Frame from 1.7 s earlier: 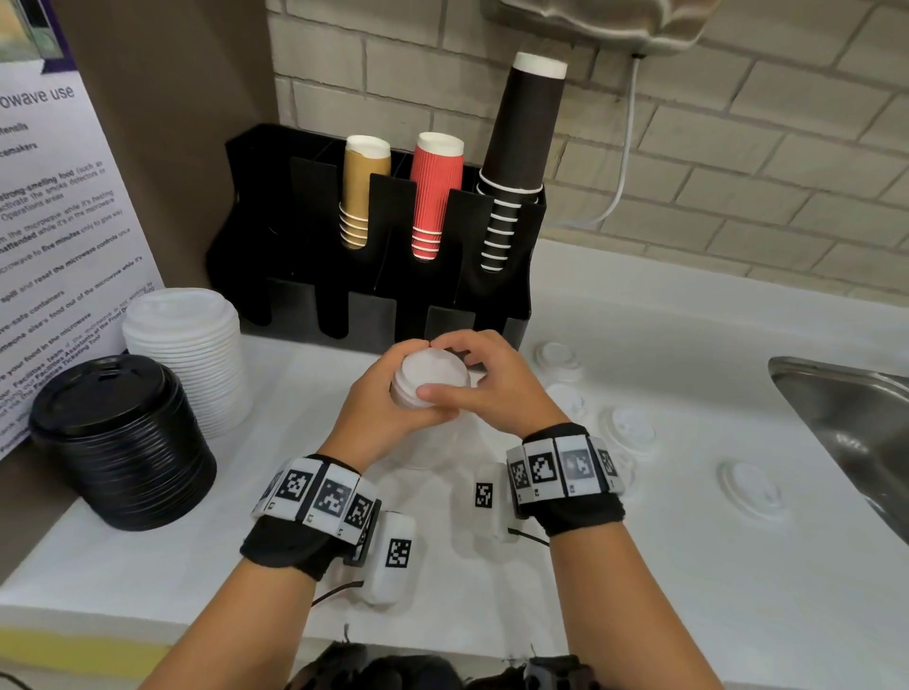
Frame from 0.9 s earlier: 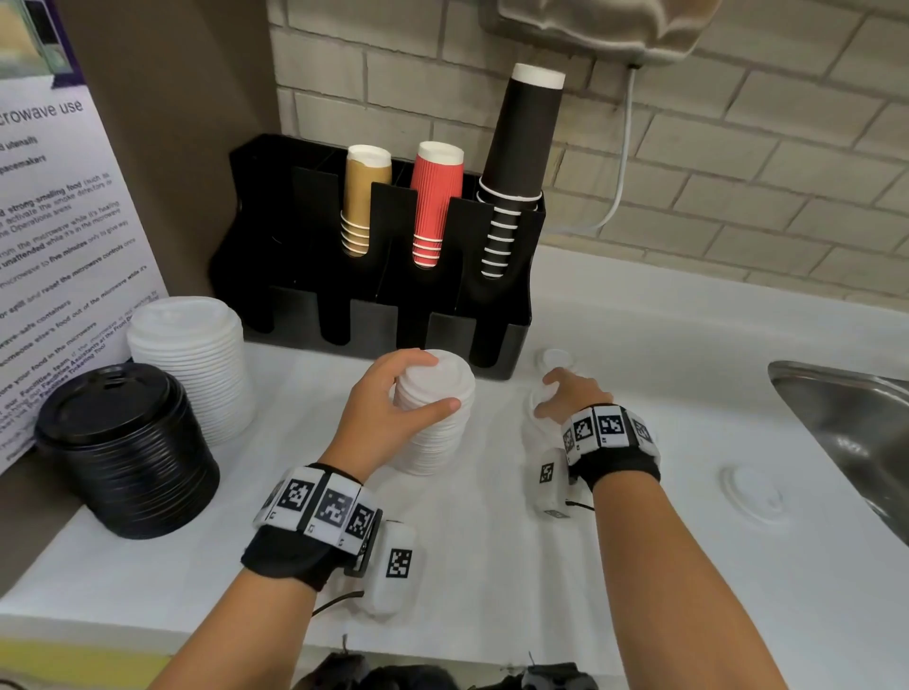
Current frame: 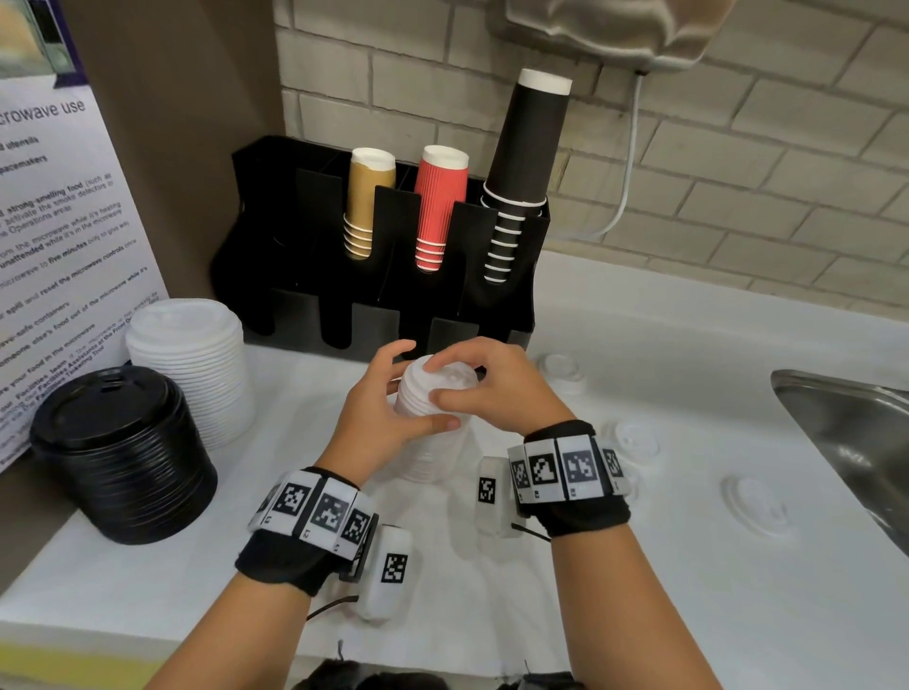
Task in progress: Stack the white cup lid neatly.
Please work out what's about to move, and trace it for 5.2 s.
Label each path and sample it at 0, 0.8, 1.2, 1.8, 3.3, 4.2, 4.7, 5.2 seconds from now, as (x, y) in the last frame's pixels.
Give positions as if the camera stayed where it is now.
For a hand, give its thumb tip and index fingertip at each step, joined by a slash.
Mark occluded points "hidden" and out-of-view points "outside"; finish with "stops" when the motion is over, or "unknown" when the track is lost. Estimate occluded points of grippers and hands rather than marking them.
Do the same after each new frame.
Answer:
small white cup lid: (632, 487) (607, 474) (596, 467) (444, 388) (447, 390) hidden hidden hidden
small white cup lid: (636, 441) (636, 441) (636, 441) (636, 441) (519, 371) (451, 385) (466, 391) (466, 392)
left hand: (458, 421)/(419, 341) (453, 411)/(438, 361) (454, 412)/(440, 362) (461, 421)/(406, 335) (460, 420)/(438, 363) (464, 416)/(445, 363) stops
right hand: (430, 396)/(425, 365) (591, 492)/(596, 456) (584, 471)/(590, 441) (433, 387)/(435, 354) (515, 370)/(519, 342) (438, 399)/(437, 358) (714, 463)/(754, 469) (704, 455)/(725, 435)

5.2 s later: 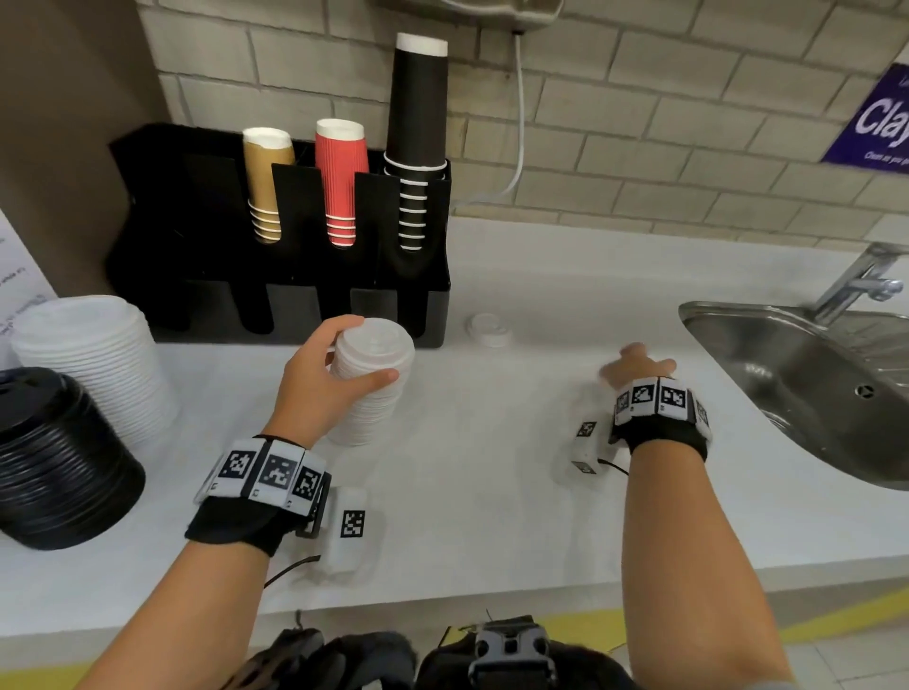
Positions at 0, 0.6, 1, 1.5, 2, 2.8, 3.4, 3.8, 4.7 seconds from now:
tall stack of small white lids: (371, 378) (354, 377) (346, 382) (353, 370) (359, 369) (359, 367) (364, 363) (419, 335) (422, 316)
small white cup lid: hidden (351, 322) (333, 323) (348, 336) (355, 334) hidden hidden hidden hidden
small white cup lid: (490, 329) hidden hidden hidden hidden (364, 317) (375, 325) (428, 294) (429, 270)
left hand: (390, 373)/(364, 324) (383, 374)/(325, 302) (383, 372)/(324, 299) (381, 371)/(354, 321) (381, 369)/(350, 318) (385, 361)/(346, 302) (327, 319)/(355, 376) (377, 303)/(399, 351) (291, 299)/(321, 316)
right hand: (613, 379)/(631, 359) (364, 336)/(351, 296) (347, 345)/(330, 314) (452, 286)/(457, 282) (470, 339)/(489, 335) (363, 335)/(357, 307) (364, 355)/(364, 316) (421, 323)/(421, 289) (414, 297)/(422, 257)

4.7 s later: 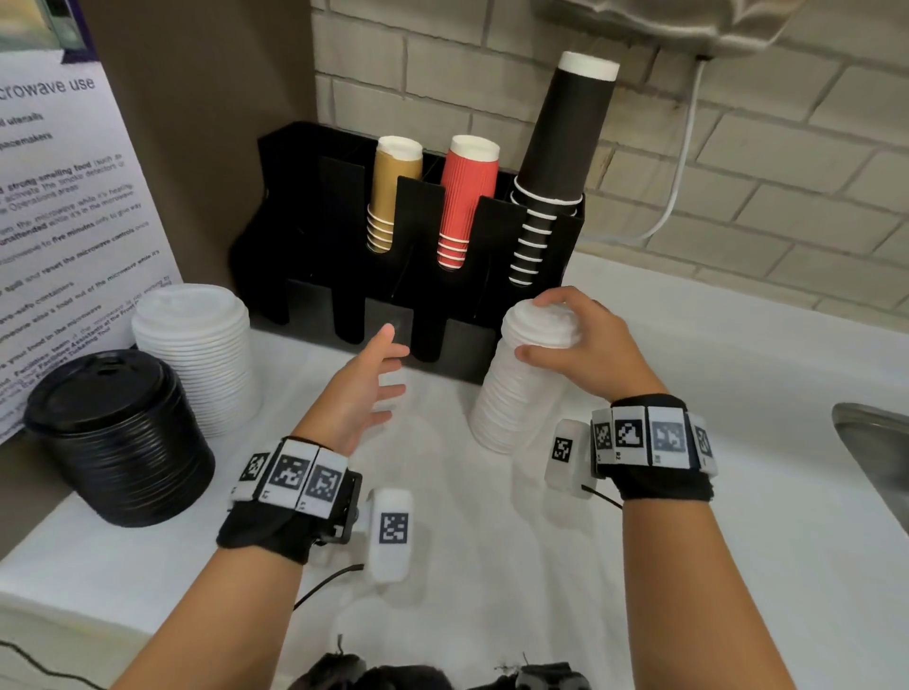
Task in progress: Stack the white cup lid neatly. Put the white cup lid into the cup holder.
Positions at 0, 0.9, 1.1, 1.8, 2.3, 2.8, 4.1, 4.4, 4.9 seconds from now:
tall stack of small white lids: (523, 377) (423, 351) stops
short bunch of white lids: hidden (327, 335) (322, 341) (322, 263) (327, 282) (311, 362) (306, 355) (289, 344) (292, 334)
small white cup lid: hidden hidden hidden (329, 316) (329, 316) (358, 326) (351, 248) (333, 312) hidden
left hand: (386, 325)/(413, 345) (294, 289)/(370, 299) (298, 294)/(371, 308) (299, 329)/(339, 343) (299, 298)/(337, 308) (313, 323)/(325, 340) (307, 315)/(326, 326) (286, 305)/(313, 294) (290, 295)/(343, 291)
right hand: (516, 349)/(534, 304) (328, 375)/(323, 306) (323, 385)/(317, 314) (338, 295)/(349, 248) (338, 321)/(364, 264) (350, 329)/(368, 328) (336, 222)/(341, 240) (340, 280)/(342, 285) (299, 349)/(291, 296)

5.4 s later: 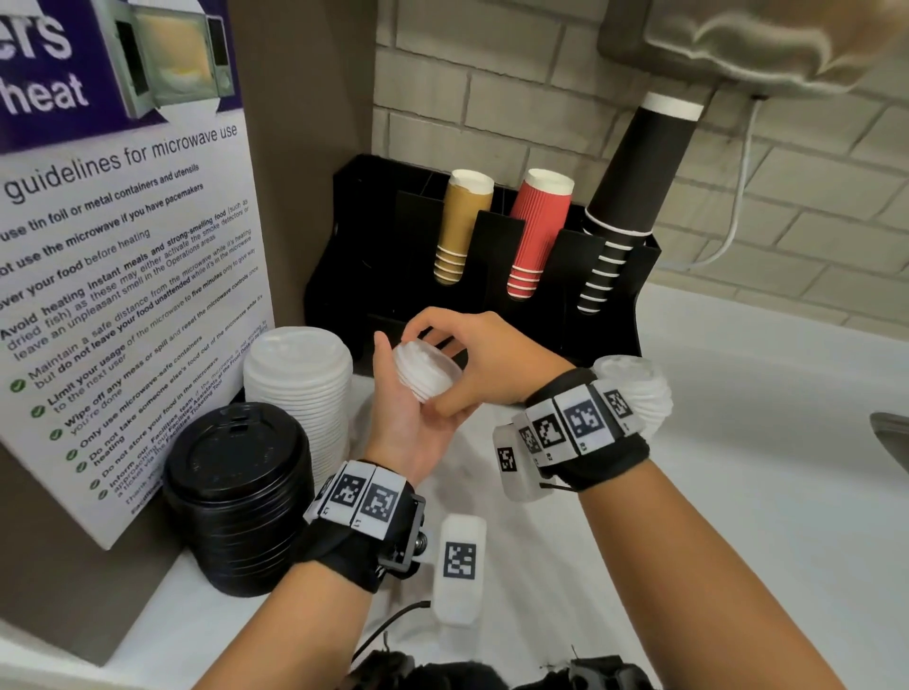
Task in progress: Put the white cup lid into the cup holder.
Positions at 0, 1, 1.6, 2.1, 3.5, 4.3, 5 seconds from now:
short bunch of white lids: hidden hidden (616, 373) (631, 343) (447, 378) (427, 335) (426, 342)
left hand: (381, 331)/(452, 322) (373, 356)/(413, 359) (405, 360)/(440, 366) (434, 351)/(455, 354) (415, 337)/(465, 346) (381, 356)/(416, 357) (377, 354)/(415, 357)
right hand: (424, 411)/(404, 343) (431, 322)/(436, 322) (579, 400)/(601, 359) (596, 367)/(620, 331) (431, 422)/(425, 346) (431, 355)/(422, 300) (431, 343)/(435, 328)

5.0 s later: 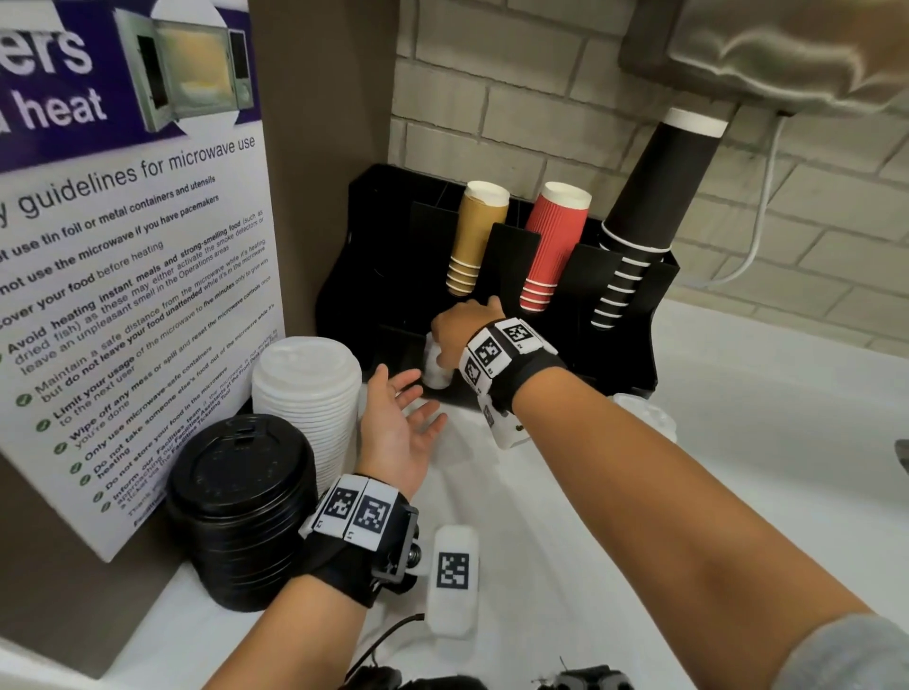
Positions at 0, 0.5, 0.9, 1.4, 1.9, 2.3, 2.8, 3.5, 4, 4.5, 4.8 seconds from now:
short bunch of white lids: hidden hidden hidden (635, 408) (489, 399) (477, 398) (468, 384) (436, 343) (435, 348) (453, 339) (453, 339)
left hand: (386, 366)/(424, 369) (392, 363)/(427, 366) (394, 363)/(429, 366) (413, 363)/(441, 367) (459, 347)/(496, 357) (437, 343)/(479, 352) (421, 339)/(484, 345) (393, 360)/(426, 362) (397, 359)/(430, 360) (410, 361)/(438, 365) (414, 367)/(442, 371)
right hand: (441, 354)/(445, 340) (463, 328)/(447, 314) (612, 398)/(632, 388) (603, 429)/(636, 393) (466, 421)/(465, 352) (463, 424)/(460, 353) (456, 423)/(451, 348) (446, 375)/(428, 318) (440, 369)/(438, 318) (594, 413)/(621, 394) (586, 444)/(619, 408)

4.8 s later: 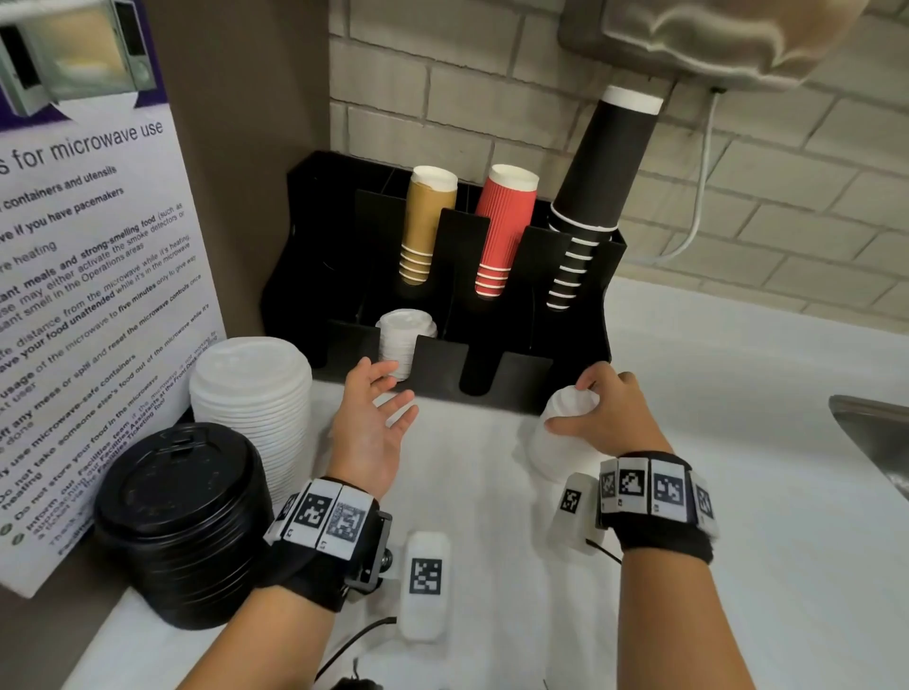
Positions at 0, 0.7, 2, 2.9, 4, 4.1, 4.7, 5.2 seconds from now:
short bunch of white lids: (571, 407) (429, 390) (389, 315) (402, 317) stops
short bunch of white lids: hidden hidden hidden hidden (461, 382) (461, 384) (467, 382) (442, 281)
left hand: (368, 361)/(398, 363) (407, 341)/(447, 345) (352, 357)/(387, 359) (359, 356)/(395, 360) (436, 356)/(452, 334) (433, 358)/(452, 336) (447, 361)/(460, 338) (373, 351)/(399, 352)
right hand: (546, 425)/(576, 387) (414, 399)/(417, 348) (400, 348)/(382, 294) (565, 345)/(567, 340) (441, 403)/(440, 334) (445, 409)/(443, 336) (459, 418)/(460, 339) (430, 315)/(432, 245)

